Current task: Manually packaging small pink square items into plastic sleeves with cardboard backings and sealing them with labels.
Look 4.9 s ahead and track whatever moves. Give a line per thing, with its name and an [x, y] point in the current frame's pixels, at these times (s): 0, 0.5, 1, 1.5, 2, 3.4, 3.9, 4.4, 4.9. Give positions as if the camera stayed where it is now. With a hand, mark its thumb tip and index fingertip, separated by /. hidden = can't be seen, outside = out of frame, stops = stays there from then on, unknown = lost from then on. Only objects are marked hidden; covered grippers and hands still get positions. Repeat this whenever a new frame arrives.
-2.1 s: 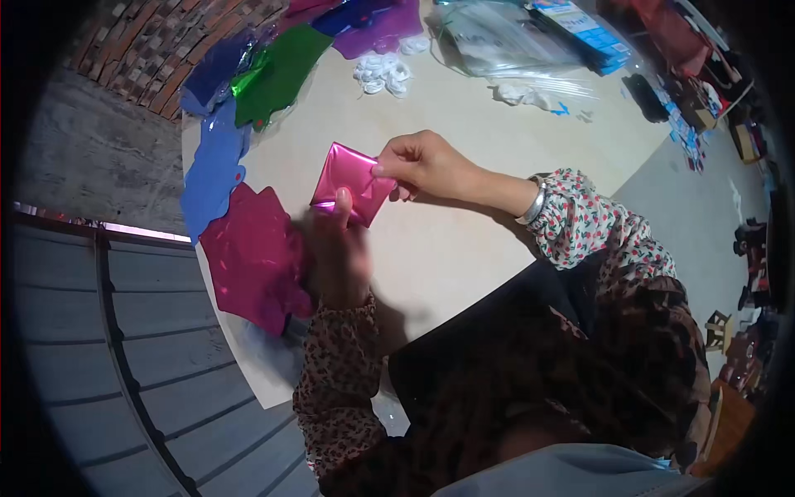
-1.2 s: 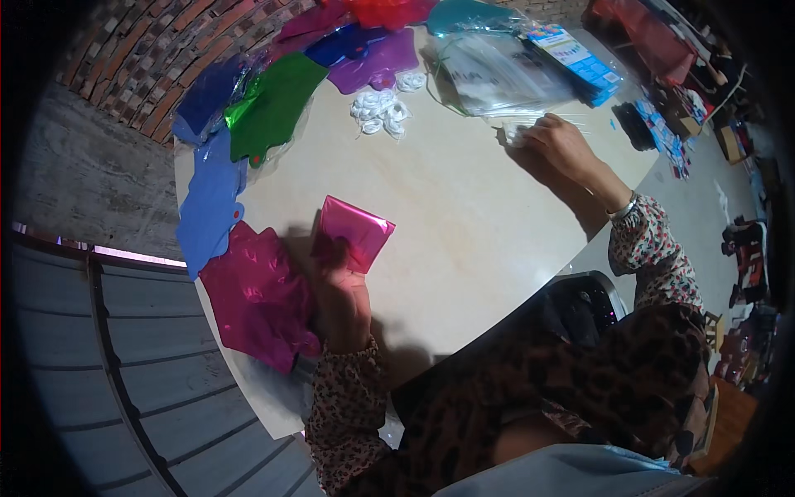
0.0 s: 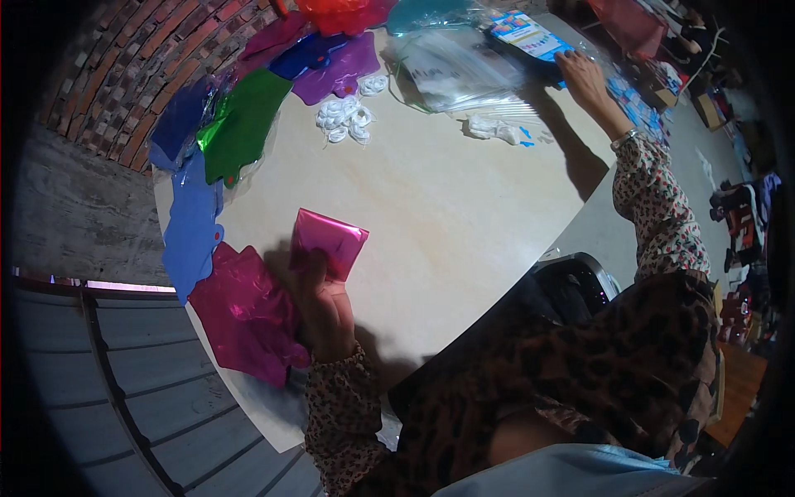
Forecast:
folded pink foil square: [328, 244] [355, 250] [415, 270] [413, 275] [415, 269] [341, 246] [358, 289] [395, 212] [403, 165]
cardboard backing with blue flap: [532, 37] [500, 72] [438, 217] [424, 219] [423, 226] [338, 239] [359, 304] [387, 233] [393, 180]
left hand: [318, 254]/[303, 238] [335, 260]/[327, 239] [395, 268]/[398, 267] [401, 272]/[408, 266] [405, 265]/[410, 259] [325, 247]/[319, 238] [330, 252]/[331, 253] [320, 161]/[325, 155] [324, 182]/[324, 183]
right hand: [564, 63]/[562, 59] [558, 53]/[549, 39] [419, 154]/[418, 146] [431, 174]/[430, 158] [435, 197]/[430, 184] [350, 220]/[349, 211] [367, 269]/[369, 257] [407, 205]/[396, 208] [419, 166]/[414, 167]

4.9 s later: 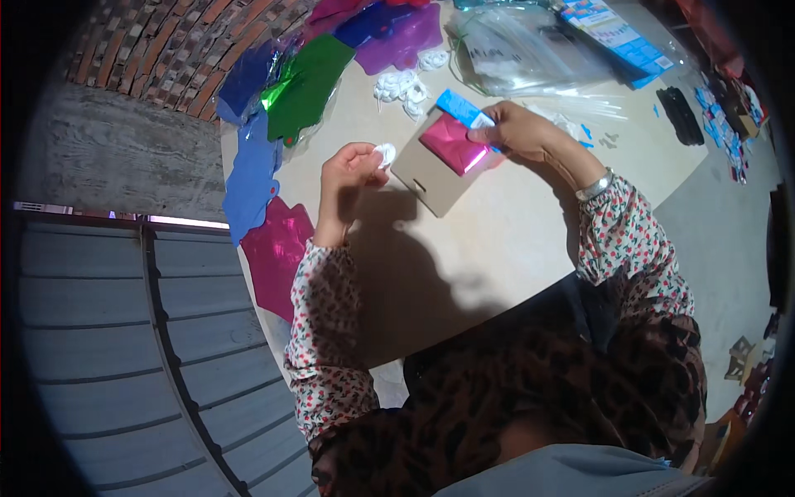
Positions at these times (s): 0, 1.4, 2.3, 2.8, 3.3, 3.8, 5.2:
folded pink foil square: [456, 140] [439, 167] [438, 168] [436, 161] [438, 156] [436, 165] [451, 176]
cardboard backing with blue flap: [445, 154] [431, 179] [430, 181] [428, 174] [430, 171] [426, 179] [446, 190]
left hand: [383, 151]/[384, 151] [420, 162]/[416, 153] [405, 158]/[395, 144] [414, 149]/[404, 131] [408, 155]/[428, 146] [389, 156]/[378, 141] [449, 187]/[433, 158]
right hand: [469, 144]/[467, 143] [447, 160]/[450, 163] [447, 162]/[450, 166] [445, 156]/[442, 157] [448, 151]/[444, 151] [448, 161]/[446, 160] [454, 169]/[450, 166]

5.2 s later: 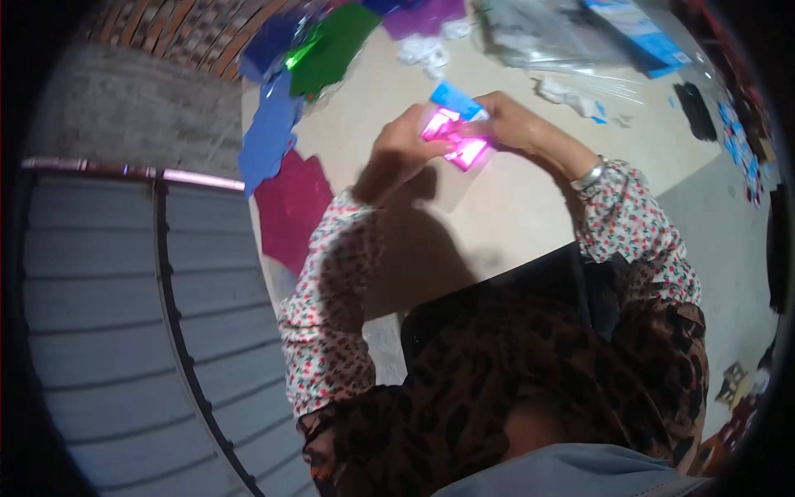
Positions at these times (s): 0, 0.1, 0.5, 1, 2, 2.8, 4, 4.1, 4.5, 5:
folded pink foil square: [456, 137] [460, 133] [469, 117] [476, 106] [471, 100] [506, 63] [492, 64] [493, 61] [468, 70] [449, 65]
cardboard backing with blue flap: [450, 149] [453, 143] [456, 129] [462, 119] [454, 110] [483, 65] [473, 71] [474, 68] [450, 76] [427, 76]
clear plastic sleeve: hidden hidden hidden hidden [303, 237] [456, 242] [416, 232] [415, 229] [416, 196] [421, 183]
left hand: [453, 146]/[440, 117] [442, 150]/[426, 120] [333, 266]/[319, 251] [319, 235]/[305, 220] [274, 257]/[271, 248] [497, 250]/[484, 216] [431, 218]/[402, 201] [417, 210]/[388, 197] [409, 202]/[386, 183] [411, 172]/[402, 160]
right hand: [460, 129]/[456, 127] [465, 125]/[460, 121] [478, 110]/[475, 108] [484, 104]/[481, 102] [480, 96]/[478, 93] [514, 48]/[513, 42] [500, 60]/[498, 55] [502, 61]/[501, 57] [481, 70]/[480, 68] [461, 65]/[460, 61]

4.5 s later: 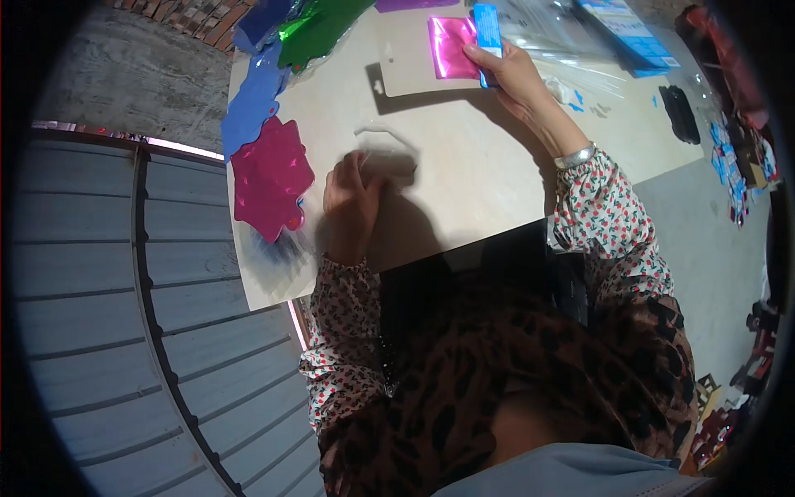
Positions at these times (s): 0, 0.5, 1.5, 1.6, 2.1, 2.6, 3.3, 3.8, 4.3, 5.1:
folded pink foil square: [455, 47] [435, 39] [440, 55] [440, 56] [474, 28] [463, 72] [429, 60] [425, 75] [454, 103] [452, 120]
cardboard backing with blue flap: [436, 51] [412, 47] [419, 69] [419, 70] [445, 33] [445, 94] [410, 70] [404, 86] [446, 115] [446, 131]
clear plastic sleeve: [388, 168] [394, 155] [392, 174] [390, 172] [311, 103] [321, 114] [334, 98] [354, 141] [422, 191] [428, 192]
left hand: [379, 173]/[358, 152] [385, 143]/[376, 131] [375, 139]/[380, 142] [373, 139]/[377, 141] [307, 123]/[305, 120] [312, 135]/[318, 132] [358, 119]/[356, 107] [357, 118]/[334, 93] [411, 154]/[416, 136] [420, 144]/[415, 112]
right hand: [468, 47]/[468, 46] [448, 39]/[448, 36] [449, 46]/[452, 42] [449, 45]/[452, 41] [479, 1]/outside [468, 67]/[466, 65] [439, 55]/[441, 55] [434, 70]/[435, 63] [460, 95]/[464, 85] [449, 115]/[451, 108]

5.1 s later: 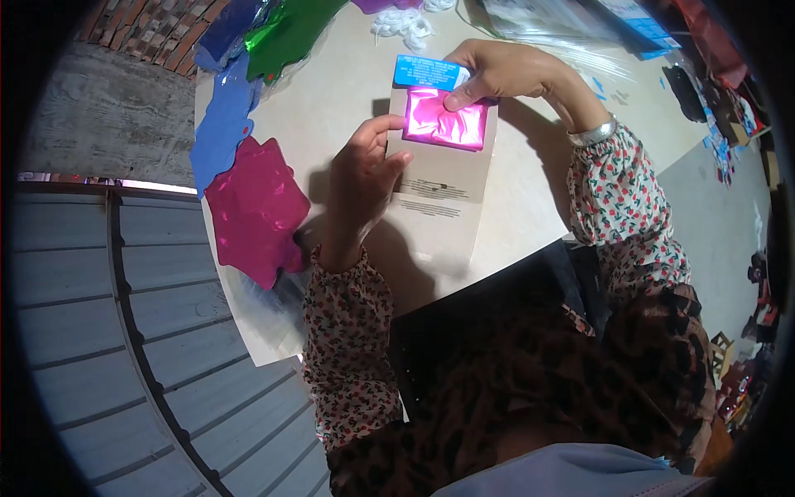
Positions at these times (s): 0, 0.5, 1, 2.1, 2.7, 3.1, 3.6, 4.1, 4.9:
folded pink foil square: [446, 118] [443, 115] [435, 107] [427, 120] [430, 120] [430, 121] [423, 147] [418, 150] [424, 164]
cardboard backing with blue flap: [441, 132] [440, 130] [432, 120] [424, 137] [426, 136] [428, 136] [422, 161] [416, 166] [421, 178]
clear plastic sleeve: [430, 205] [439, 204] [437, 191] [428, 196] [425, 191] [429, 190] [425, 196] [420, 191] [419, 193]
left hand: [413, 150]/[402, 114] [405, 148]/[401, 146] [398, 130]/[398, 132] [395, 138]/[391, 107] [414, 135]/[411, 125] [413, 131]/[405, 117] [402, 111]/[388, 98] [391, 115]/[386, 118] [403, 127]/[402, 123]
right hand: [443, 112]/[442, 105] [444, 108]/[442, 101] [439, 96]/[438, 84] [422, 112]/[420, 105] [427, 108]/[433, 105] [429, 111]/[429, 103] [423, 137]/[415, 123] [425, 120]/[417, 110] [430, 133]/[423, 120]

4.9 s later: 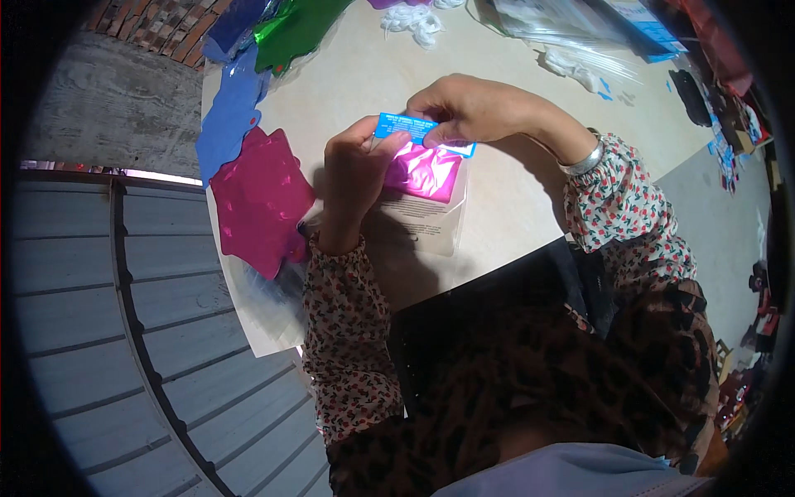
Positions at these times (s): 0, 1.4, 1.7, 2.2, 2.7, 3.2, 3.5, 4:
folded pink foil square: [421, 171] [350, 57] [347, 64] [334, 84] [338, 73] [337, 66] [335, 61] [341, 56]
cardboard backing with blue flap: [417, 185] [324, 57] [316, 56] [304, 67] [309, 61] [312, 55] [310, 52] [316, 47]
clear plastic sleeve: [415, 199] [319, 51] [313, 54] [301, 65] [306, 59] [309, 55] [307, 51] [313, 46]
left hand: [402, 135]/[401, 131] [346, 95]/[357, 72] [366, 96]/[379, 100] [345, 111]/[350, 120] [342, 106]/[348, 115] [326, 107]/[352, 110] [322, 108]/[352, 108] [332, 103]/[359, 102]
right hand: [428, 141]/[422, 128] [394, 62]/[386, 64] [389, 62]/[382, 67] [404, 61]/[399, 58] [406, 59]/[409, 63] [409, 52]/[411, 61] [410, 52]/[413, 63] [413, 50]/[422, 66]

